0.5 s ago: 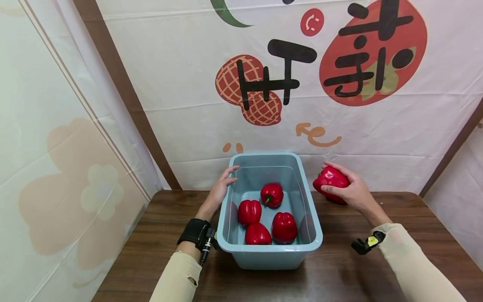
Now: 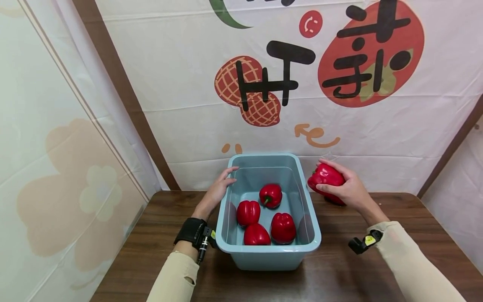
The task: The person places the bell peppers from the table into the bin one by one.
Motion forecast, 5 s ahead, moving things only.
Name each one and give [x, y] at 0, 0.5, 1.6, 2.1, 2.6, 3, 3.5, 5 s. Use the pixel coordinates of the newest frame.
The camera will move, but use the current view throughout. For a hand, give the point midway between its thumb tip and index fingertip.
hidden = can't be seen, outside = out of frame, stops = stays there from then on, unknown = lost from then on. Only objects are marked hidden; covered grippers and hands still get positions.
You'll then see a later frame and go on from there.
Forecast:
red bell pepper: [325, 178] [319, 176] [298, 178] [292, 180] [291, 182] [289, 183] [287, 186] [283, 194]
right hand: [309, 172] [303, 170] [280, 176] [274, 178] [271, 181] [270, 183] [268, 187] [264, 196]

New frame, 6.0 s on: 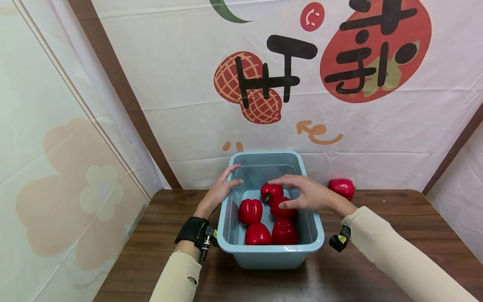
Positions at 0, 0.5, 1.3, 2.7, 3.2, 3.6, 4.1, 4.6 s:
right hand: [265, 194] [269, 189] [307, 172] [334, 174] [334, 176] [331, 179] [328, 182] [325, 184]

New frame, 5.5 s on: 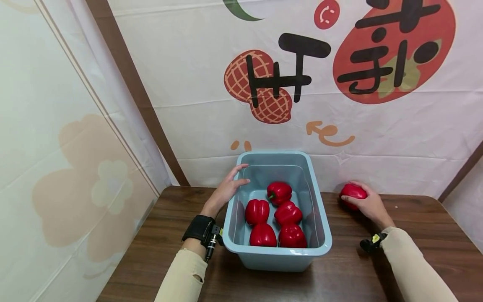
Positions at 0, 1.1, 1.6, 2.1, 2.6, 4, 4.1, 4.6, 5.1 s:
red bell pepper: [353, 195] [353, 192] [352, 191] [353, 190] [353, 187] [349, 182] [349, 182] [347, 180] [345, 179]
right hand: [337, 188] [338, 185] [335, 183] [337, 182] [337, 180] [331, 175] [331, 175] [329, 173] [327, 172]

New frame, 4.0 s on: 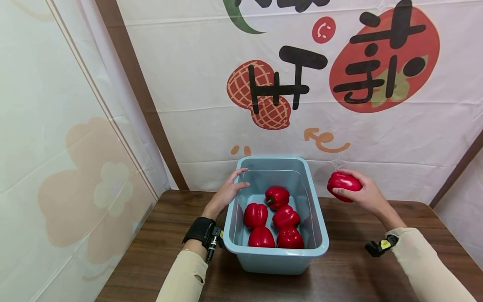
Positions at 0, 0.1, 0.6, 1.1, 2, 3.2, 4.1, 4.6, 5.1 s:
red bell pepper: [344, 185] [344, 185] [343, 183] [341, 182] [336, 181] [324, 181] [313, 182] [307, 185] [302, 188]
right hand: [328, 179] [327, 179] [325, 177] [324, 176] [318, 175] [307, 176] [296, 178] [289, 181] [284, 184]

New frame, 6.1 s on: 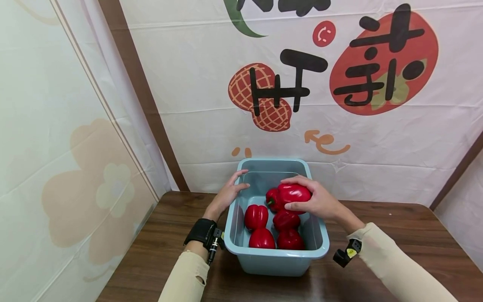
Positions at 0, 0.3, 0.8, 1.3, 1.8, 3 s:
red bell pepper: [294, 197] [292, 198] [290, 200] [289, 202] [288, 202] [288, 206]
right hand: [275, 194] [274, 196] [272, 198] [271, 200] [271, 201] [270, 206]

